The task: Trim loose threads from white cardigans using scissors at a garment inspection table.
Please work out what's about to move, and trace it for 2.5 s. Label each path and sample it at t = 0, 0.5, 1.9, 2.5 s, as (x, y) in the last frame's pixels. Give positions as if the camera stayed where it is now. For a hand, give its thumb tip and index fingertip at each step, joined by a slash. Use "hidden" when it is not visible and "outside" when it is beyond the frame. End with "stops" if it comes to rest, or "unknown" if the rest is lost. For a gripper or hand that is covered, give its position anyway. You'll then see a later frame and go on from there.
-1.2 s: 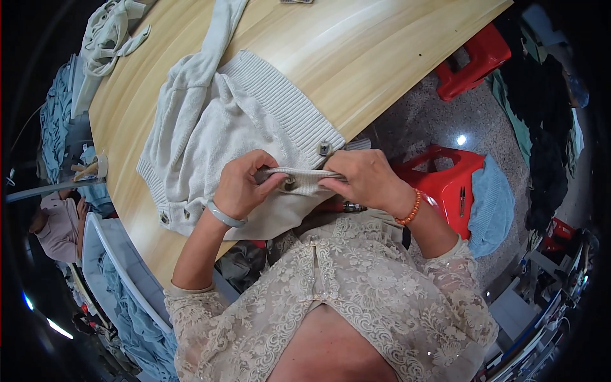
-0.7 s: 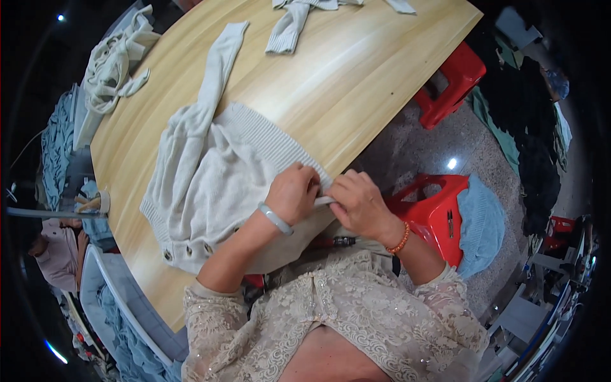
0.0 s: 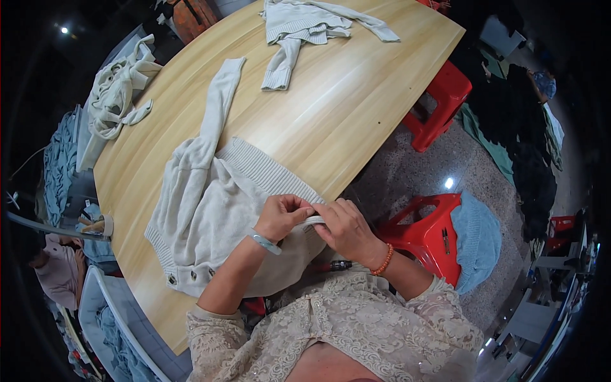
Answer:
white buttoned knit cardigan: (229, 215) (226, 219) (211, 241) (255, 240)
left hand: (310, 209)/(311, 209) (298, 225)/(303, 216) (253, 297)/(237, 276) (285, 286)/(278, 246)
right hand: (320, 226)/(316, 205) (325, 228)/(311, 214) (247, 259)/(234, 234) (277, 178)/(264, 153)

